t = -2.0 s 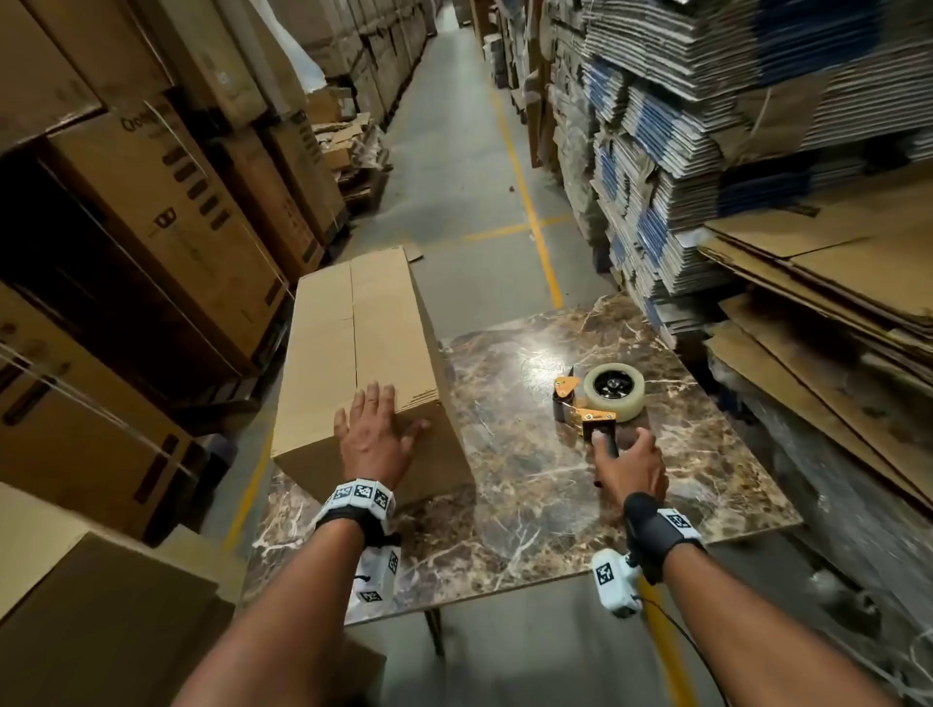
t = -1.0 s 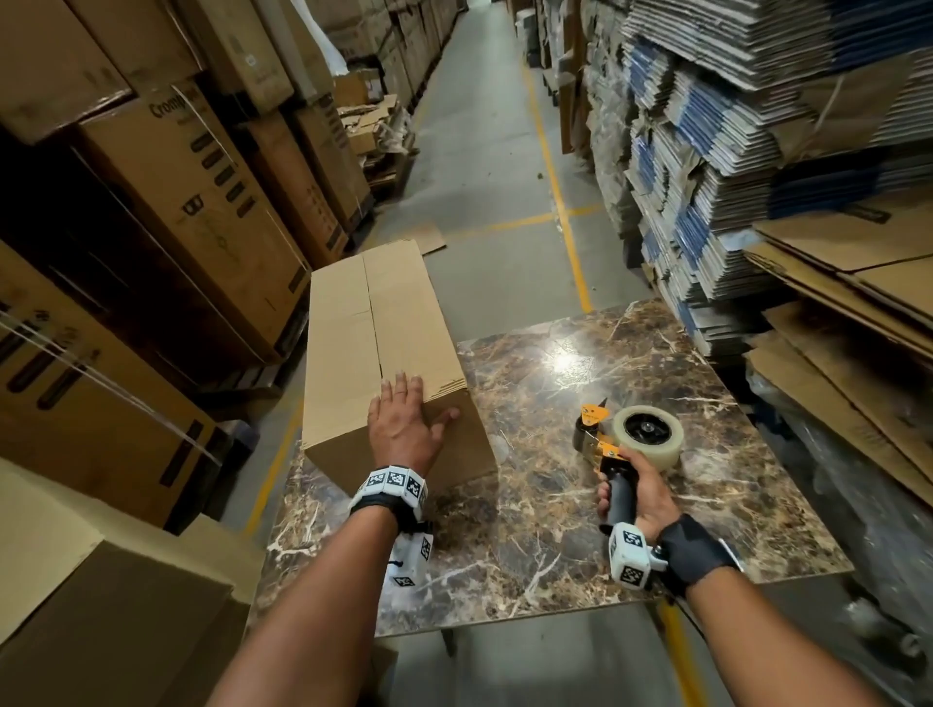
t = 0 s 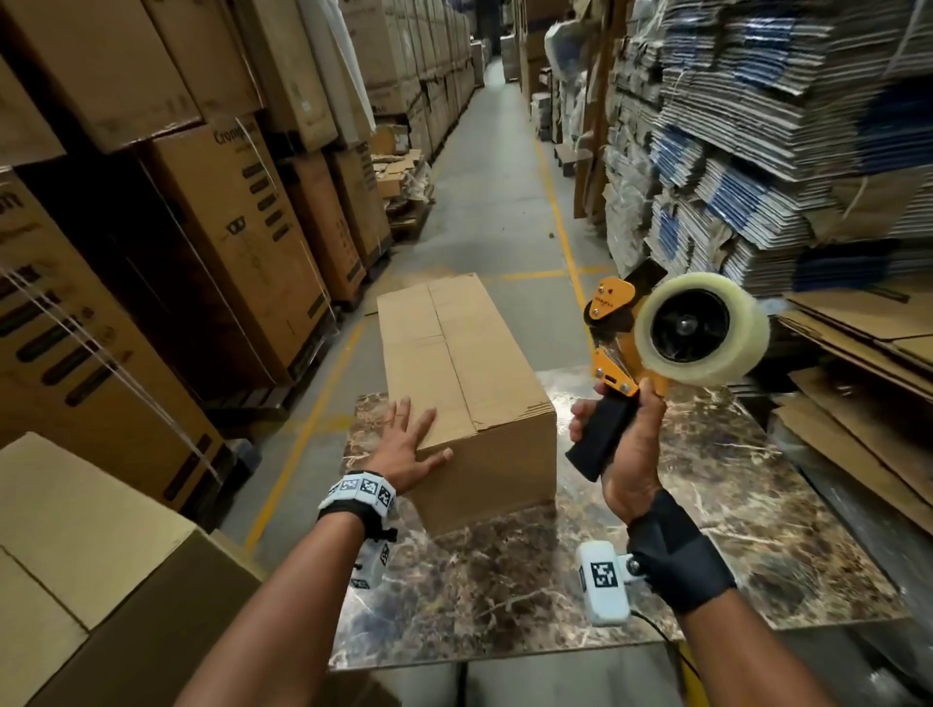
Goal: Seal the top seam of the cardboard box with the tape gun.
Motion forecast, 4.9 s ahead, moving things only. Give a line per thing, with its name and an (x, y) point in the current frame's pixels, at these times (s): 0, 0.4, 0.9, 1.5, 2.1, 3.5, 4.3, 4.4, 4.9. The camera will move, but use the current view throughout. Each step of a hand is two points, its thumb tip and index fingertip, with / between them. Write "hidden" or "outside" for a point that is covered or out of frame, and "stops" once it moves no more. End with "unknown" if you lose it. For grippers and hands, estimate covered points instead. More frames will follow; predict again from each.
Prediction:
brown cardboard box: (466, 391) (487, 398) (484, 403) (494, 410) (527, 431) (528, 419) stops
orange and black tape gun: (656, 354) (662, 356) (670, 369) (684, 375) (726, 358) (496, 277) (501, 256) (498, 257) (483, 280)
left hand: (451, 453)/(433, 407) (521, 482)/(487, 422) (457, 462)/(457, 392) (513, 470)/(503, 409) (582, 499)/(571, 434) (422, 287)/(439, 309) (428, 297)/(442, 295) (425, 291)/(442, 297) (430, 307)/(424, 304)
right hand: (649, 379)/(594, 390) (663, 384)/(610, 399) (678, 401)/(623, 421) (694, 406)/(645, 434) (742, 389)/(697, 426) (516, 275)/(494, 328) (524, 255)/(499, 310) (521, 257)/(499, 311) (506, 278)/(489, 323)

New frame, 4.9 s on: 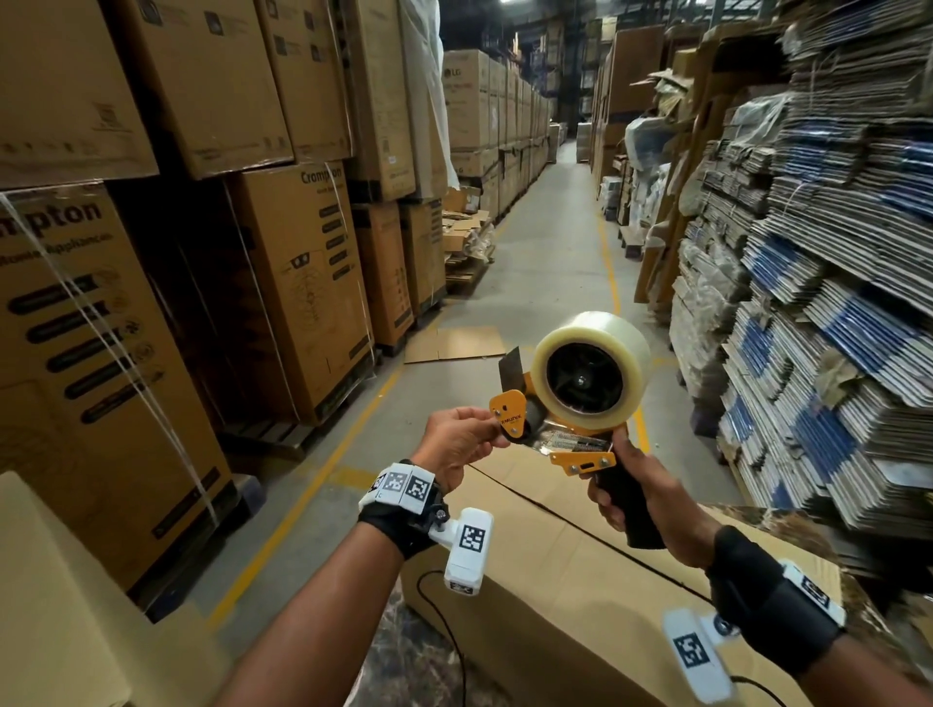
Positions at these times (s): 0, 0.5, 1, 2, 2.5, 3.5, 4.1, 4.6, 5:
orange and black tape gun: (580, 413) (570, 415) (524, 438) (513, 454) (513, 455) (510, 455) (579, 486) stops
left hand: (499, 423)/(492, 418) (446, 410)/(432, 396) (441, 426)/(425, 413) (445, 439)/(429, 429) (448, 449)/(441, 448) (461, 451)/(453, 450) (462, 449)/(447, 460) (476, 465)/(471, 437) (494, 491)/(499, 459)
right hand: (620, 425)/(579, 472) (613, 435)/(586, 480) (556, 443)/(556, 493) (546, 458)/(551, 505) (547, 461)/(550, 508) (539, 462)/(554, 508) (622, 505)/(642, 550) stops

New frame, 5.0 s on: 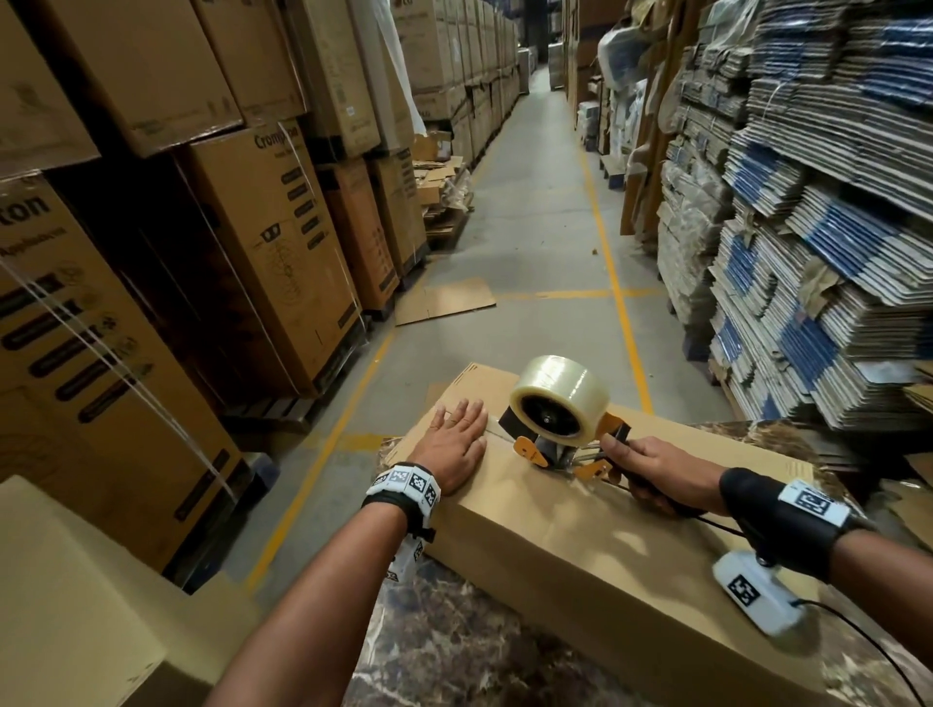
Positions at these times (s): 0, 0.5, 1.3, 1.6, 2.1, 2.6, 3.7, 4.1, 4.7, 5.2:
orange and black tape gun: (563, 427) (559, 426) (641, 453) (640, 454) (640, 451) (712, 475) (749, 488) (832, 509) (848, 524) (764, 464)
left hand: (483, 437)/(486, 407) (500, 450)/(496, 415) (524, 456)/(507, 416) (583, 490)/(561, 438) (583, 486)/(567, 437) (577, 481)/(565, 439) (666, 518)/(638, 463) (670, 519)/(641, 467) (816, 633)/(745, 501) (712, 531)/(691, 450)
right hand: (600, 436)/(624, 476) (602, 435)/(613, 480) (709, 474)/(723, 525) (712, 471)/(721, 525) (707, 466)/(721, 520) (800, 504)/(830, 557) (853, 521)/(880, 575) outside outside (885, 496)/(891, 554)

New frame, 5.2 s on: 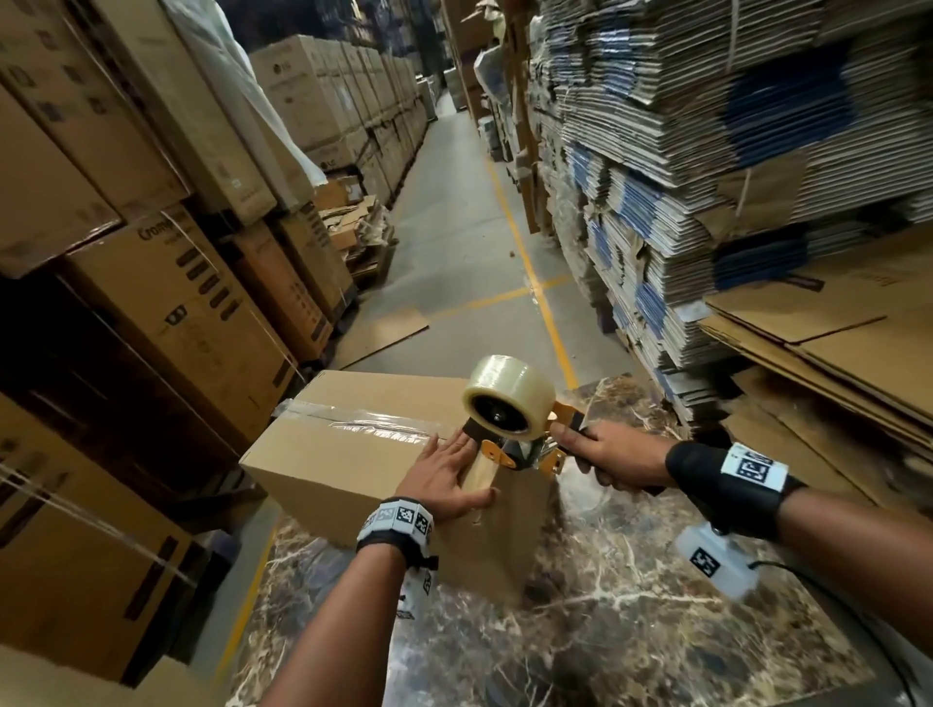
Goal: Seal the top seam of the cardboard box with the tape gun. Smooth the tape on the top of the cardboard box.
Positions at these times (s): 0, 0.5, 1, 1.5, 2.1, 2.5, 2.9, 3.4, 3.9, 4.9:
brown cardboard box: (408, 469) (408, 469) (408, 469) (408, 469) (408, 469) (408, 469) (443, 450) (427, 461) (398, 469) (397, 473)
orange and black tape gun: (516, 421) (563, 419) (553, 431) (580, 445) (650, 472) stops
left hand: (496, 488)/(480, 425) (500, 474)/(482, 415) (498, 467)/(484, 411) (496, 457)/(481, 405) (497, 459)/(482, 406) (494, 469)/(483, 410) (487, 519)/(490, 440) (460, 540)/(464, 469) (370, 557)/(363, 502) (368, 536)/(368, 505)
right hand: (551, 425)/(588, 467) (604, 423)/(636, 466) (581, 430)/(601, 484) (600, 439)/(600, 497) (665, 480)/(632, 509) (674, 486)/(678, 501) (560, 454)/(544, 406) (537, 481)/(493, 449) (459, 539)/(423, 484) (441, 541)/(414, 504)

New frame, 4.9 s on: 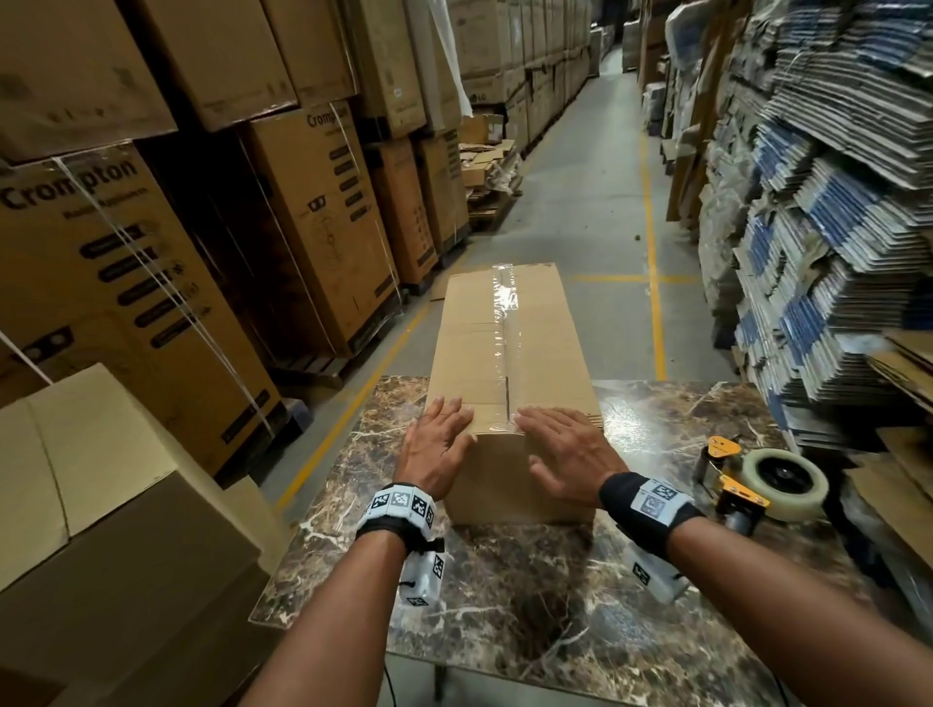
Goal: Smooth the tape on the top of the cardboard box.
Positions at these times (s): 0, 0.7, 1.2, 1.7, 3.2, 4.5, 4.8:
brown cardboard box: (510, 386) (509, 381) (509, 381) (510, 382) (440, 371) (454, 378) (454, 378)
left hand: (472, 429)/(472, 406) (470, 435)/(474, 425) (480, 433)/(474, 428) (507, 445)/(473, 430) (413, 450)/(398, 417) (341, 399)/(328, 375) (340, 395)/(328, 374)
right hand: (534, 460)/(518, 419) (512, 438)/(532, 413) (516, 445)/(534, 411) (534, 479)/(530, 417) (475, 423)/(453, 383) (355, 378)/(363, 358) (348, 381)/(359, 368)

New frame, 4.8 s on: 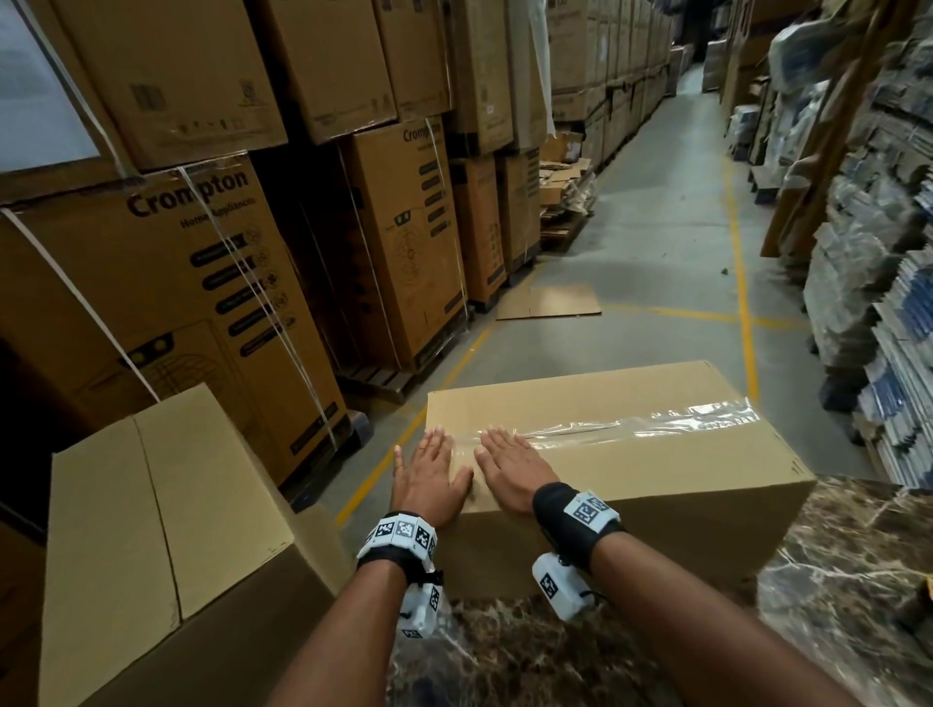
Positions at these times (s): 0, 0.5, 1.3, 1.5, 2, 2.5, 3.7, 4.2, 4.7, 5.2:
brown cardboard box: (612, 466) (612, 466) (612, 466) (612, 466) (612, 466) (612, 466) (600, 474) (601, 475) (587, 495) (611, 499)
left hand: (465, 463)/(448, 431) (466, 463)/(447, 430) (514, 451)/(488, 426) (481, 453)/(453, 428) (481, 444)/(447, 419) (542, 457)/(520, 425) (573, 513)/(558, 443) (540, 472)/(536, 455) (675, 548)/(617, 482) (714, 589)/(647, 493)
right hand: (480, 450)/(485, 431) (588, 430)/(592, 412) (595, 434)/(599, 411) (594, 434)/(598, 411) (588, 439)/(596, 412) (577, 446)/(577, 421) (744, 440)/(779, 481) (745, 495)/(775, 531) (715, 572)/(723, 584) (819, 518)/(796, 466)

